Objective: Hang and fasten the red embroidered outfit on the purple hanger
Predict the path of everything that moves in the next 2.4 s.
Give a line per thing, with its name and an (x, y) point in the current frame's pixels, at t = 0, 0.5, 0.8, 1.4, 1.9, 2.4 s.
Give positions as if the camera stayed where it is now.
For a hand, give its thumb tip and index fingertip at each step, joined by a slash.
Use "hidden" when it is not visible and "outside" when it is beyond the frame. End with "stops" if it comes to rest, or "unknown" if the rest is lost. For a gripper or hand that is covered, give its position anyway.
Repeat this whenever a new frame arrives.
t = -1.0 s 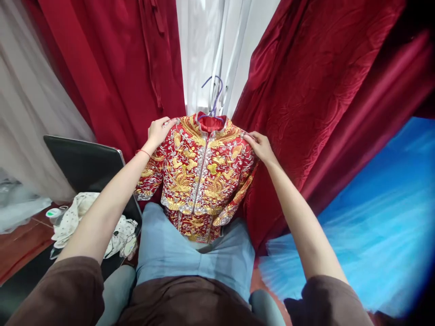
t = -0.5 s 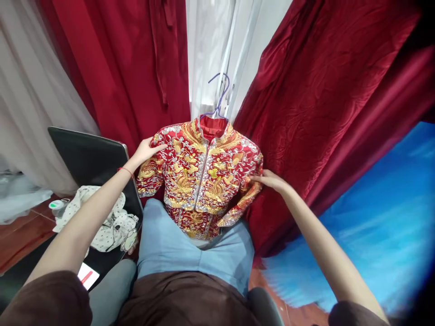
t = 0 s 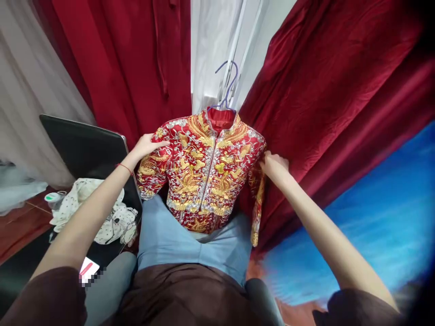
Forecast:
red and gold embroidered outfit: (207, 168) (207, 167) (204, 166) (197, 163) stops
left hand: (169, 144)/(165, 140) (171, 142)/(167, 139) (171, 141)/(167, 136) (184, 122)/(177, 109) (211, 125)/(201, 116) (213, 125)/(201, 117)
right hand: (262, 161)/(266, 157) (234, 135)/(242, 128) (233, 135)/(242, 128) (230, 136)/(238, 130) (229, 137)/(238, 130) (232, 134)/(236, 128)

